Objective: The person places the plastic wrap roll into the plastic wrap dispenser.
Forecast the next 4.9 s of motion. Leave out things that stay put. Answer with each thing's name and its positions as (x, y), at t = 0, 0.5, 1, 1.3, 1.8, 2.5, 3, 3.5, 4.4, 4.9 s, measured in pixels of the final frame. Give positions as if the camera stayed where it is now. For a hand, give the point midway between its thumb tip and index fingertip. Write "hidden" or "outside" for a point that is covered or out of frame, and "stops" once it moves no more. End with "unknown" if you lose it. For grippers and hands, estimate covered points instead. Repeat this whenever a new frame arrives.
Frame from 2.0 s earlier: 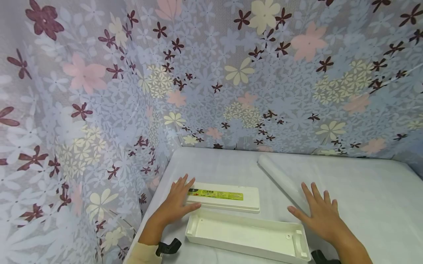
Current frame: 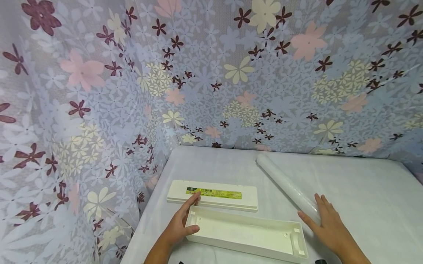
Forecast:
plastic wrap roll: (286, 185) (286, 185) (285, 185) (285, 185) (285, 185) (287, 184) (296, 182) (300, 180) (295, 180) (293, 180)
left hand: (205, 207) (206, 215) (207, 217) stops
right hand: (314, 200) (312, 203) (312, 205) (313, 205) (313, 205) (314, 203) (323, 201) (328, 199) (325, 197) (325, 197)

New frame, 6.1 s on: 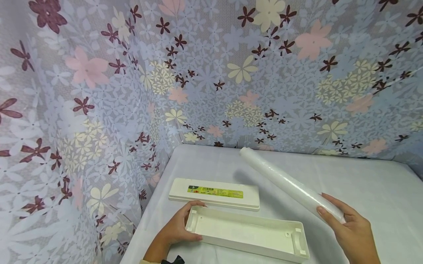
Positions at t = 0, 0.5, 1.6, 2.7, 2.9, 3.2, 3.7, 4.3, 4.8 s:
plastic wrap roll: (290, 183) (286, 183) (277, 191) (270, 200) (269, 200) (266, 202) (262, 206) (257, 212) (255, 215)
right hand: (324, 198) (321, 197) (315, 199) (311, 205) (311, 206) (309, 207) (304, 208) (299, 209) (296, 209)

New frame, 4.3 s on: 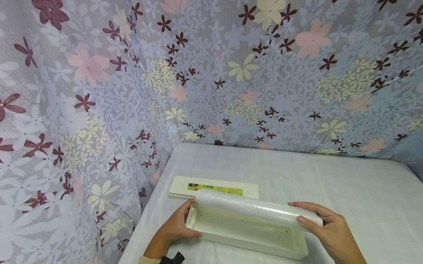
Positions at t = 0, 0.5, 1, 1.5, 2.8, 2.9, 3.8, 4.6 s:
plastic wrap roll: (257, 210) (255, 212) (253, 215) (251, 216) (250, 219) (249, 219) (248, 220) (245, 221)
right hand: (298, 207) (296, 207) (293, 208) (291, 209) (287, 211) (287, 211) (287, 211) (283, 212)

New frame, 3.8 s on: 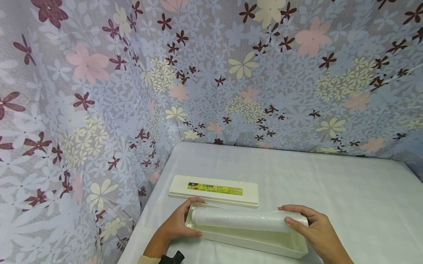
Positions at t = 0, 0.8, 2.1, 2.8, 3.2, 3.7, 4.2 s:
right hand: (287, 209) (284, 210) (282, 214) (281, 217) (281, 219) stops

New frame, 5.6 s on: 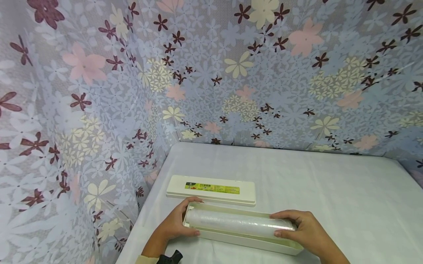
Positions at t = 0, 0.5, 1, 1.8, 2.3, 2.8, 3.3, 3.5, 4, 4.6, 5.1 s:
right hand: (277, 223) (277, 223) (276, 224) (276, 226) (275, 226) (275, 226) (272, 224) (273, 223) (283, 224) (287, 222) (296, 221)

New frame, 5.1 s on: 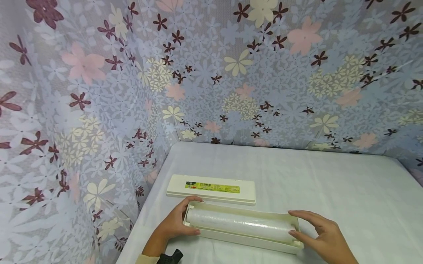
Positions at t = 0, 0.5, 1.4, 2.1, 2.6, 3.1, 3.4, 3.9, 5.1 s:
left hand: (206, 213) (206, 213) (204, 210) (180, 194) (178, 188) (184, 188) (186, 185) (191, 184) (194, 186)
right hand: (293, 221) (291, 221) (284, 225) stops

